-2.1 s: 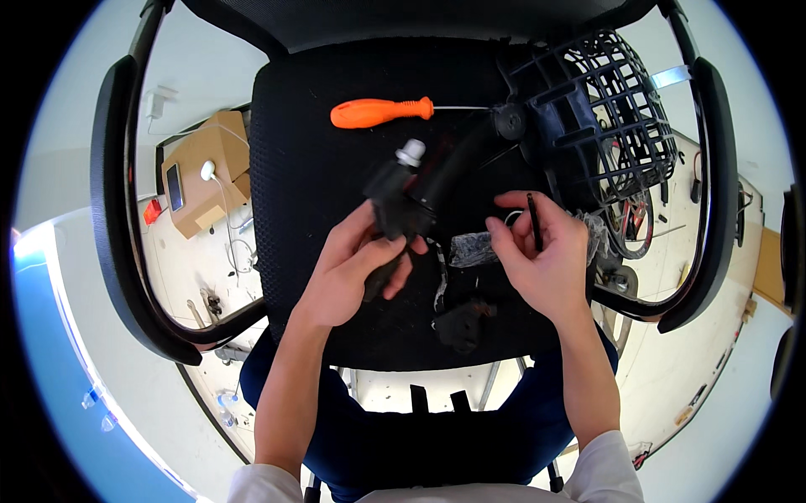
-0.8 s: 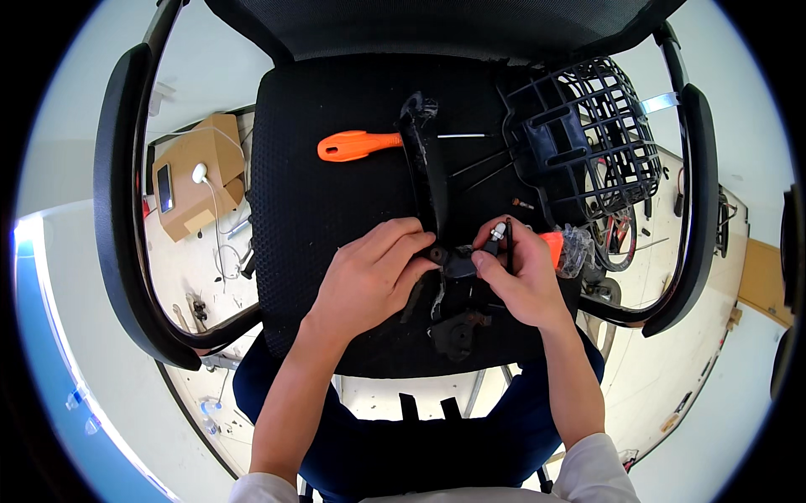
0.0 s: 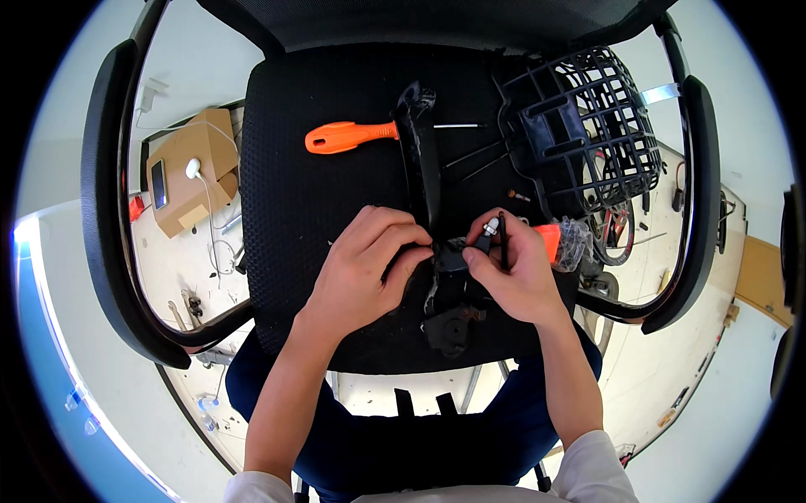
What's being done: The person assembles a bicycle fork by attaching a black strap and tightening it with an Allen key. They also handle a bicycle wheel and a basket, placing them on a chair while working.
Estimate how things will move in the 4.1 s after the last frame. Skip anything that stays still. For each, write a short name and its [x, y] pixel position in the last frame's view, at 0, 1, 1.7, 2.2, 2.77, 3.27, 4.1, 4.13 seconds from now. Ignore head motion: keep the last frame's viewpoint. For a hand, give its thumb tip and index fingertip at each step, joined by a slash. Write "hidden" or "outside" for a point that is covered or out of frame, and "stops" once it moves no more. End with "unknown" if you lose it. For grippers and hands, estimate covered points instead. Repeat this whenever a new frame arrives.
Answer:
black bicycle fork arm with clamp bracket: [427, 201] [432, 212] [429, 208] [428, 205] [428, 207] [390, 199] [427, 199] [427, 200]
black Allen key: [504, 240] [494, 258] [494, 256] [499, 252] [503, 241] [508, 230] [513, 249] [514, 252]
left hand: [421, 254]/[422, 241] [410, 259]/[413, 239] [421, 263]/[425, 242] [429, 269]/[438, 242] [437, 269]/[440, 240] [369, 246]/[369, 212] [443, 272]/[434, 219] [444, 274]/[435, 221]
right hand: [464, 256]/[473, 244] [445, 279]/[463, 253] [448, 278]/[465, 253] [453, 265]/[469, 249] [454, 260]/[471, 251] [488, 239]/[463, 240] [456, 271]/[468, 226] [457, 271]/[468, 228]

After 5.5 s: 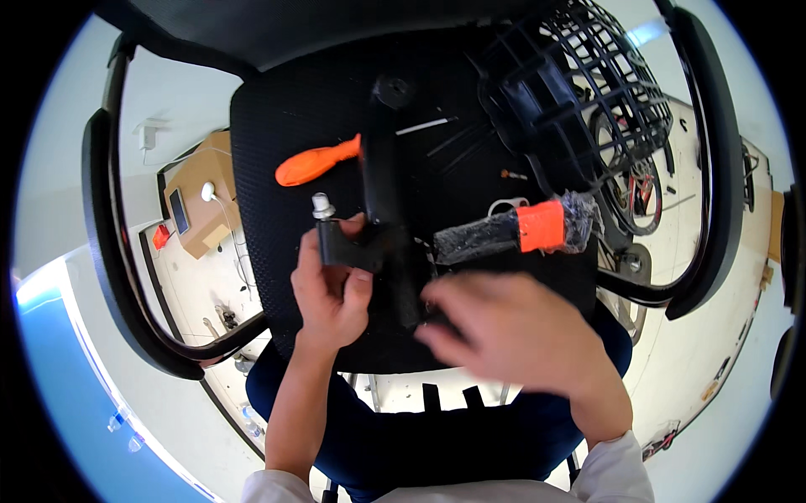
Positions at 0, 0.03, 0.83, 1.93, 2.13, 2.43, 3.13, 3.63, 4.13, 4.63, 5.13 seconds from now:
black bicycle fork arm with clamp bracket: [383, 211] [380, 212] [433, 200] [415, 200] [419, 195] [416, 198] [427, 194] [413, 185] [412, 185] [350, 155] [442, 169]
black Allen key: hidden hidden [493, 237] hidden hidden hidden hidden hidden hidden [495, 199] [437, 228]
left hand: [360, 264]/[343, 221] [359, 265]/[341, 220] [418, 282]/[399, 235] [418, 270]/[407, 257] [419, 277]/[419, 255] [426, 286]/[430, 265] [420, 278]/[418, 262] [413, 259]/[410, 250] [415, 258]/[410, 247] [362, 227]/[364, 225] [400, 238]/[389, 225]
right hand: [435, 329]/[443, 304] [429, 353]/[439, 331] [441, 271]/[489, 262] [422, 283]/[435, 272] [422, 300]/[429, 279] [434, 318]/[447, 289] [441, 315]/[427, 264] [431, 291]/[420, 247] [424, 278]/[428, 257] [485, 227]/[474, 218] [447, 242]/[453, 236]

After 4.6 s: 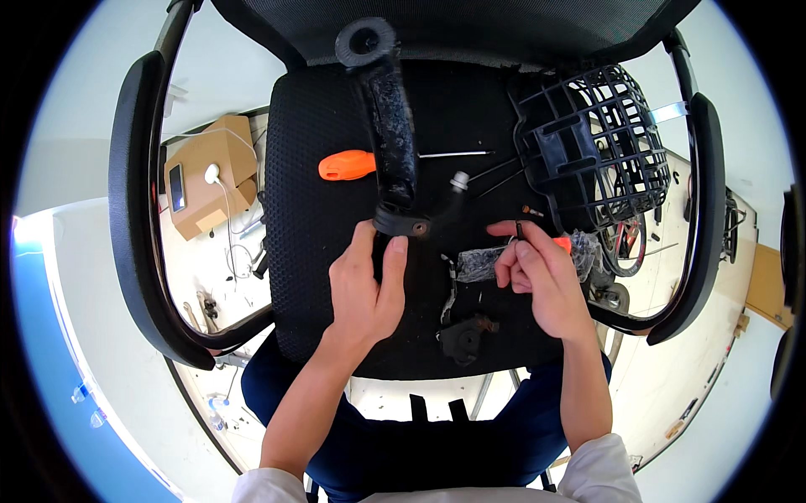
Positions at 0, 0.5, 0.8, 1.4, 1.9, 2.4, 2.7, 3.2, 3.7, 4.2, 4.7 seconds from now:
black bicycle fork arm with clamp bracket: [397, 170] [475, 198] [451, 183] [474, 187] [467, 180] [487, 203] [483, 193] [463, 176] [471, 186] [451, 168] [436, 177]
black Allen key: [519, 233] [463, 250] [458, 247] [461, 250] [458, 244] [460, 255] [459, 248] hidden hidden hidden [502, 254]
left hand: [399, 239]/[397, 237] [428, 254]/[418, 241] [420, 250]/[415, 244] [425, 254]/[420, 243] [427, 249]/[421, 245] [428, 260]/[421, 249] [427, 253]/[419, 248] [422, 243]/[412, 244] [426, 248]/[415, 247] [418, 236]/[411, 242] [414, 236]/[425, 258]
right hand: [508, 255]/[497, 246] [470, 263]/[475, 259] [467, 261]/[469, 257] [471, 264]/[461, 260] [480, 266]/[476, 238] [462, 267]/[458, 278] [464, 255]/[461, 272] [473, 263]/[468, 237] [462, 248]/[459, 259] [464, 251]/[463, 238] [468, 262]/[472, 240]

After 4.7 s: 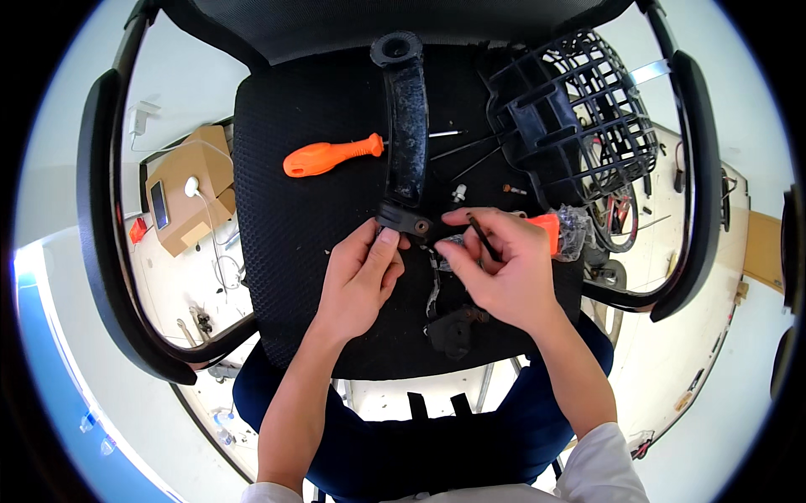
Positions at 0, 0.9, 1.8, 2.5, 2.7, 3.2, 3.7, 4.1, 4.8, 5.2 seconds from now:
black bicycle fork arm with clamp bracket: [407, 163] [444, 179] [342, 268] [334, 232] [336, 213] [374, 215] [387, 214] [391, 215] [383, 218] [379, 219]
black Allen key: [484, 238] [479, 246] hidden hidden hidden [511, 189] [487, 254] [459, 274] [475, 277] [451, 271]
small rusty bolt: [514, 189] [514, 189] [514, 189] [514, 189] [514, 189] [504, 188] [409, 265] [392, 265] hidden hidden
left hand: [389, 228]/[404, 250] [404, 249]/[401, 254] [406, 295]/[411, 233] [363, 289]/[401, 252] [343, 274]/[393, 250] [337, 246]/[396, 270] [347, 231]/[399, 256] [351, 233]/[413, 245] [365, 264]/[405, 241] [369, 275]/[406, 242]
right hand: [448, 250]/[451, 226] [437, 258]/[446, 236] [450, 307]/[468, 270] [431, 352]/[442, 311] [510, 232]/[516, 212] [513, 195]/[515, 192] [436, 276]/[434, 254] [415, 278]/[412, 259] [431, 281]/[431, 268] [425, 285]/[424, 291]

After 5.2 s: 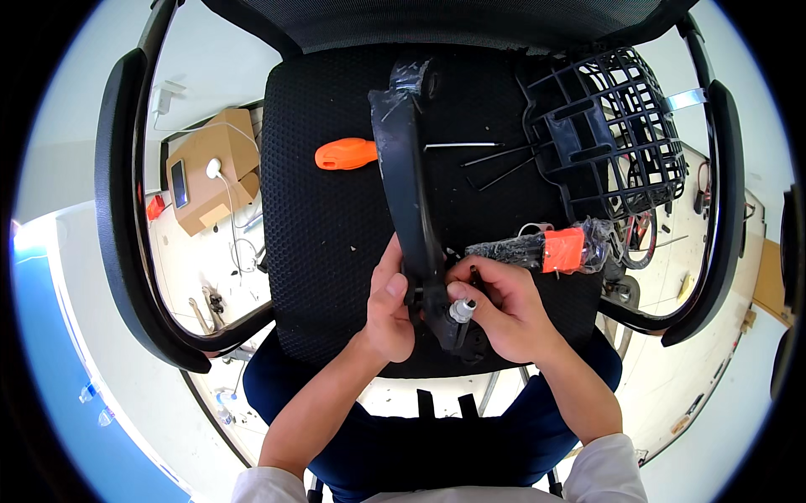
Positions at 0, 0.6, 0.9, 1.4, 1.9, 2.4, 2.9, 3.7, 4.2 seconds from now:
black bicycle fork arm with clamp bracket: [411, 220] [410, 213] [404, 203] [418, 216] [427, 222] [416, 205] [432, 224] [369, 265] [428, 263]
black Allen key: [477, 278] [489, 260] [469, 272] hidden hidden hidden [489, 292] [443, 358] [477, 351]
small rusty bolt: hidden hidden [432, 262] hidden hidden hidden [443, 265] [409, 351] hidden
left hand: [398, 276]/[434, 244] [382, 254]/[437, 256] [376, 242]/[432, 252] [389, 244]/[440, 242] [394, 246]/[435, 252] [384, 233]/[439, 243] [409, 242]/[457, 242] [389, 342]/[423, 291] [435, 322]/[465, 294]
right hand: [450, 290]/[449, 295] [474, 278]/[469, 271] [471, 284]/[480, 270] [477, 288]/[471, 268] [466, 295]/[464, 291] [493, 291]/[485, 273] [474, 296]/[474, 282] [467, 370]/[469, 372] [522, 386]/[518, 369]

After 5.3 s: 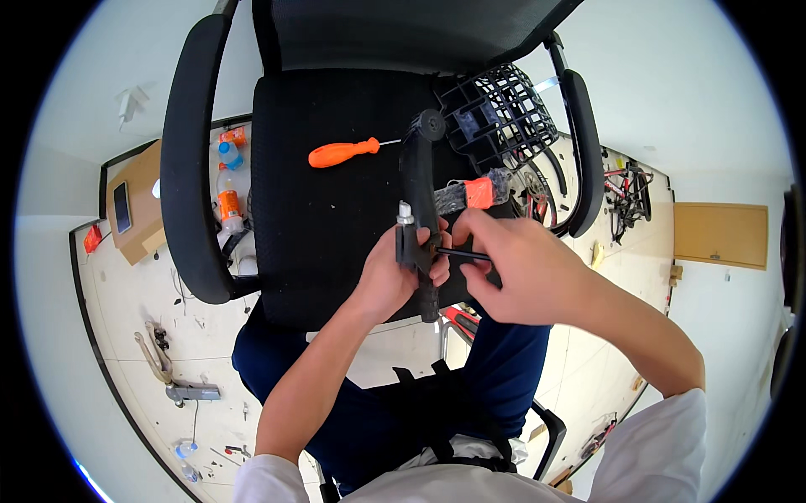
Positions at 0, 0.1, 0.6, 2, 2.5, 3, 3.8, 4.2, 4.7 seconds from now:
black bicycle fork arm with clamp bracket: [421, 207] [411, 207] [408, 199] [421, 212] [400, 208] [404, 209] [407, 207] [400, 192] [398, 191]
black Allen key: [469, 254] [440, 245] [471, 256] [455, 248] [405, 245] [414, 231] [427, 238] [422, 214] [421, 211]
left hand: [421, 228]/[441, 225] [410, 220]/[435, 223] [417, 227]/[434, 224] [397, 215]/[424, 231] [370, 207]/[403, 230] [377, 208]/[408, 228] [384, 202]/[412, 223] [375, 194]/[404, 210] [373, 191]/[400, 206]
right hand: [467, 271]/[459, 252] [493, 271]/[465, 242] [483, 255]/[469, 258] [463, 272]/[442, 240] [426, 295]/[411, 252] [427, 252]/[422, 248] [460, 262]/[459, 247] [453, 224]/[441, 218] [449, 245]/[433, 201]

